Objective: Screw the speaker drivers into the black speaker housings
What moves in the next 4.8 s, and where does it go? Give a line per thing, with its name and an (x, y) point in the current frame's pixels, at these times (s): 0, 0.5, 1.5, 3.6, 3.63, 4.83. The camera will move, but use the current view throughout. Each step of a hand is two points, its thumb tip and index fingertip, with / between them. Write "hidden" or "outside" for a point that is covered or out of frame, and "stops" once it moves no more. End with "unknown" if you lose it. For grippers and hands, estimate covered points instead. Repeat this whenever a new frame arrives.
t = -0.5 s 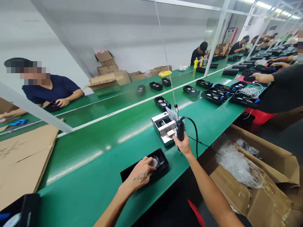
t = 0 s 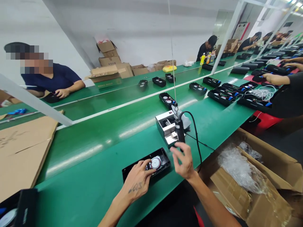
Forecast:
black speaker housing with two drivers: (146, 168) (142, 157) (134, 166) (118, 117) stops
black speaker housing with two drivers: (18, 210) (18, 210) (18, 210) (63, 197) (74, 192) (140, 172)
left hand: (148, 173)/(157, 171) (150, 173)/(156, 172) (125, 192)/(130, 180) (90, 202)/(91, 203) (97, 199)/(99, 199) (125, 190)/(130, 180)
right hand: (174, 155)/(171, 147) (167, 171)/(159, 170) (170, 161)/(166, 163) unknown

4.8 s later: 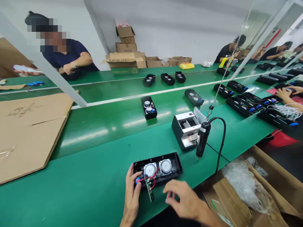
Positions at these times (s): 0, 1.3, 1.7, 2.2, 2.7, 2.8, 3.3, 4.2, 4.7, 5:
black speaker housing with two drivers: (157, 170) (160, 171) (161, 171) (162, 172) (158, 165) stops
left hand: (136, 182)/(141, 174) (156, 190)/(155, 181) (153, 189)/(159, 183) (155, 189)/(161, 182) (155, 175)/(149, 174) (155, 176)/(149, 174) (157, 176)/(150, 175) (157, 175)/(150, 175) (157, 177)/(150, 175) (156, 174)/(150, 173)
right hand: (169, 200)/(161, 192) (166, 182)/(163, 185) (167, 183)/(163, 187) (167, 181)/(161, 187) (159, 172)/(153, 166) (159, 172)/(152, 165) (158, 174)/(152, 166) (158, 173)/(154, 168) (157, 177)/(157, 169) (157, 175)/(156, 166)

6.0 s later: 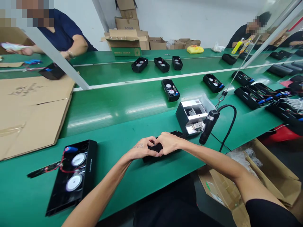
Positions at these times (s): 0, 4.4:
black speaker housing with two drivers: (162, 146) (161, 155)
left hand: (161, 155)/(153, 154) (170, 163)/(168, 156)
right hand: (159, 156)/(156, 148) (199, 122)/(203, 120)

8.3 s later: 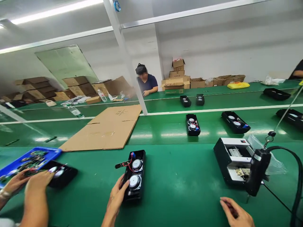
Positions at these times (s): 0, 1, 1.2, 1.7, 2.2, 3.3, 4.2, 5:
black speaker housing with two drivers: (134, 175) (194, 189) (194, 188) (194, 188) (194, 187) (193, 179) (193, 179) (195, 188)
left hand: (132, 178)/(127, 174) (168, 185)/(165, 178) (171, 185)/(170, 179) (172, 191)/(170, 185) (183, 205)/(190, 197) (187, 189)/(185, 176) (188, 191)/(186, 178) (187, 201)/(191, 200)

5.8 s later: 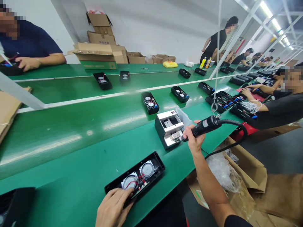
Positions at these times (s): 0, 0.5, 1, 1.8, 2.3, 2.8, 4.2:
black corded electric screwdriver: (202, 128) (180, 134) (158, 170) (153, 175) hidden hidden hidden
black speaker housing with two drivers: (136, 178) (136, 179) (143, 173) stops
left hand: (131, 194)/(133, 190) (135, 191)/(134, 185) (142, 184)/(143, 179) (141, 185)/(142, 180) (141, 185)/(141, 187) (146, 187)/(143, 183) (143, 187)/(143, 182)
right hand: (187, 127)/(194, 123) (170, 138)/(174, 133) (133, 185)/(138, 168) (130, 189)/(134, 173) unknown

